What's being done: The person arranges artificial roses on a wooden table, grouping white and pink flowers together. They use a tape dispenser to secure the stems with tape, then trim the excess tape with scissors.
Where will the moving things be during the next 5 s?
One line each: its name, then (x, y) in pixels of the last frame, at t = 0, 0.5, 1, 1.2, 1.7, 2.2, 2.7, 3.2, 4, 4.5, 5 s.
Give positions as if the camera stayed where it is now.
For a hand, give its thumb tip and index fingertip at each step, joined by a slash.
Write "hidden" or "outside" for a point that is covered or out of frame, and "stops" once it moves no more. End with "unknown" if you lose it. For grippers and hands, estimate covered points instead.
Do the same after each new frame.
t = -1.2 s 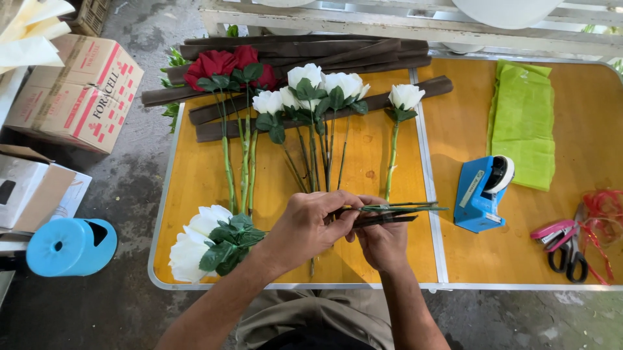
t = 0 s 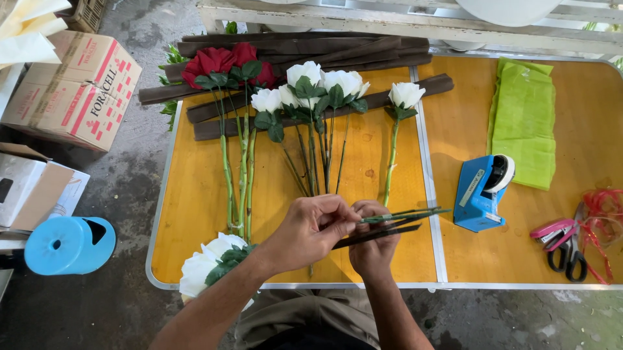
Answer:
bunch of white and pink artificial roses: (245, 259) (232, 257) (238, 249) (235, 245) (243, 233) (244, 236) (241, 241) (237, 242) (235, 234) (249, 210) (258, 213)
left hand: (355, 222)/(358, 226) (367, 256)/(366, 244) (363, 244)/(368, 235) (359, 242)/(361, 220) (362, 231)/(368, 233) (365, 241)/(370, 217) (361, 220)/(358, 228) (354, 213)/(351, 228) (357, 213)/(356, 230) (359, 212)/(359, 217) (370, 215)/(372, 206)
right hand: (358, 212)/(361, 218) (363, 245)/(370, 220) (445, 183)/(438, 195) (486, 212)/(464, 207) (372, 250)/(369, 233) (374, 241)/(369, 229) (374, 227)/(364, 222) (370, 219)/(364, 215) (364, 224)/(364, 218) (381, 215)/(372, 207) (377, 211)/(378, 208)

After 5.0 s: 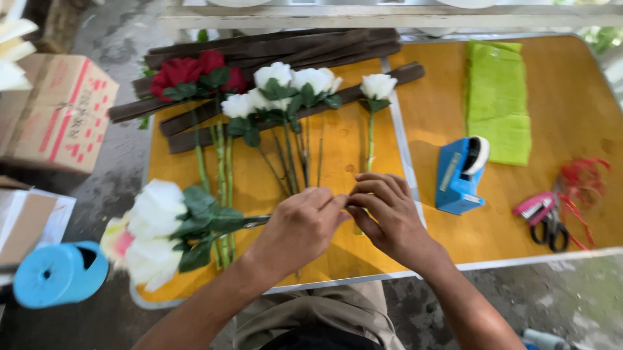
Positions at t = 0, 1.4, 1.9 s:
bunch of white and pink artificial roses: (229, 222) (280, 236) (266, 255)
left hand: (342, 212)/(343, 202) (372, 230)/(371, 219) (354, 244)/(353, 218)
right hand: (350, 207)/(350, 203) (490, 184)/(476, 188) (485, 174)/(474, 181)

